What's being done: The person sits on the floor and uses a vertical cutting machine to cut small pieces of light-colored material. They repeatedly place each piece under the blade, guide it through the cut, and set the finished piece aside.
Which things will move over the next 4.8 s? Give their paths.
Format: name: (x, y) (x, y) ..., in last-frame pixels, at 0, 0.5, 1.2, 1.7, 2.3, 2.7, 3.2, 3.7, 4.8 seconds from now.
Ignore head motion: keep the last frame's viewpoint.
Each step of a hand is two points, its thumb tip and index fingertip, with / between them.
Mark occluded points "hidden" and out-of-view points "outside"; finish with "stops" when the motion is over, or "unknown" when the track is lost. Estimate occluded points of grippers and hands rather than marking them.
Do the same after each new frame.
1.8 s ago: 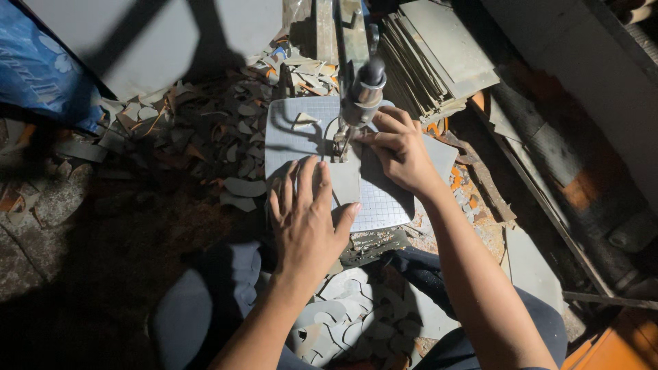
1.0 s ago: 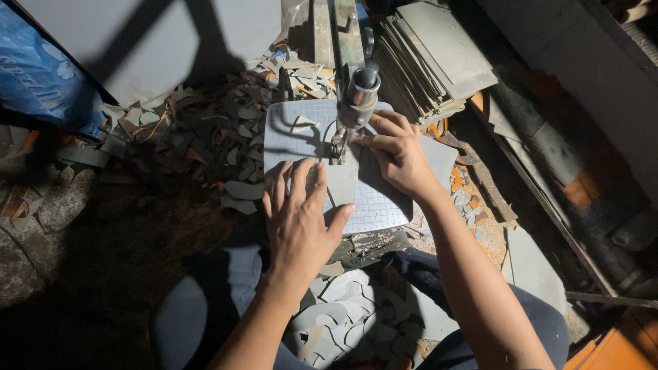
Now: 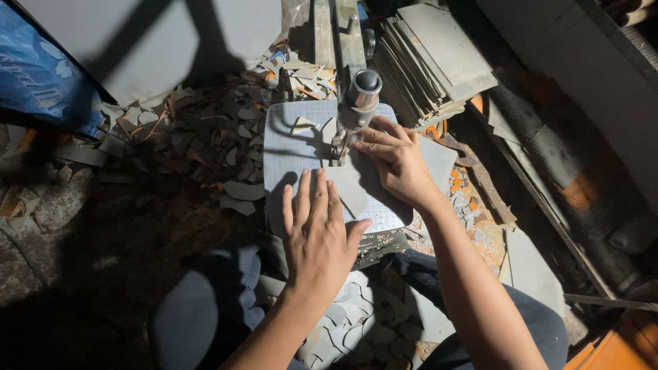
curved grey cut piece: (344, 173) (341, 171) (338, 170) (336, 169) (335, 168) (333, 168) (331, 165) (332, 163) (331, 151)
left hand: (368, 222)/(327, 182) (353, 210)/(323, 178) (338, 209)/(320, 177) (327, 206)/(315, 178) (317, 202)/(311, 174) (313, 197)/(306, 174) (307, 189)/(299, 170) (303, 180)/(288, 158) (293, 158)/(271, 127)
right hand: (373, 159)/(353, 145) (371, 158)/(353, 143) (376, 162)/(354, 144) (374, 164)/(355, 145) (365, 169)/(357, 149) (365, 166)/(361, 153) (365, 166)/(361, 154) (364, 167)/(361, 155) (363, 169)/(365, 159)

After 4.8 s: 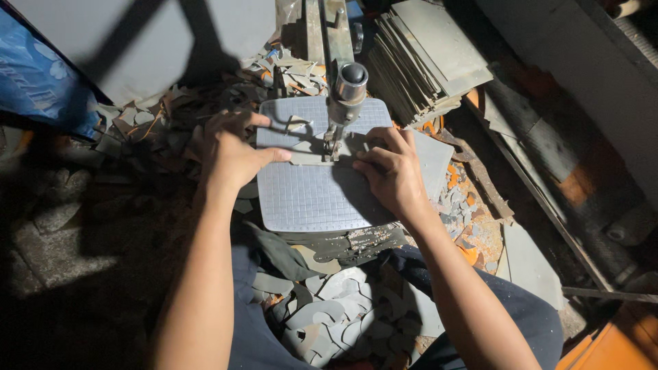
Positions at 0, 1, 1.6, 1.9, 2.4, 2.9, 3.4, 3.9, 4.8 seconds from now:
left hand: (287, 157)/(264, 126) (291, 145)/(264, 112) (290, 142)/(263, 113) (289, 140)/(262, 109) (287, 148)/(281, 129) (289, 158)/(283, 142) (289, 157)/(282, 142) (289, 158)/(279, 144) (293, 173)/(283, 161)
right hand: (357, 166)/(359, 156) (355, 164)/(360, 156) (354, 164)/(361, 156) (354, 163)/(362, 156) (356, 166)/(363, 157) (367, 159)/(368, 143) (368, 154)/(364, 146) (367, 151)/(364, 140) (361, 138)/(359, 128)

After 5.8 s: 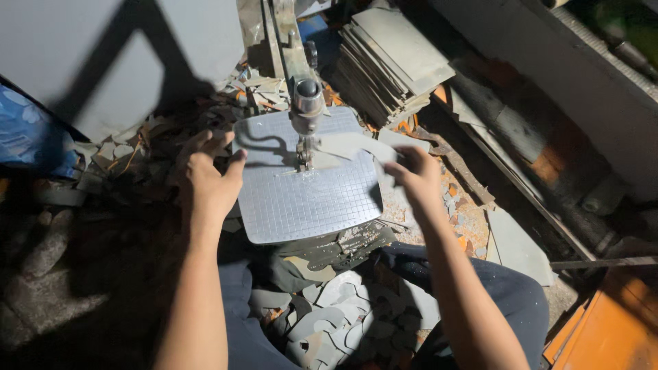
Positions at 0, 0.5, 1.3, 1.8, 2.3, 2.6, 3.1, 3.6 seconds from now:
curved grey cut piece: (355, 143) (314, 324) (314, 324) (314, 324) hidden hidden hidden hidden
grey sheet with arched notch: hidden hidden hidden hidden hidden hidden (317, 221) (330, 198)
left hand: (244, 153)/(232, 139) (237, 155)/(229, 145) (233, 162)/(223, 151) (220, 159)/(212, 151) (244, 164)/(236, 156) (224, 162)/(217, 148) (278, 194)/(280, 187) (294, 214)/(297, 196)
right hand: (387, 168)/(392, 151) (420, 231)/(423, 209) (330, 208)/(339, 187) (397, 266)/(396, 267) (237, 243)/(232, 228) (241, 262)/(238, 250) (377, 224)/(369, 193) (417, 205)/(412, 179)

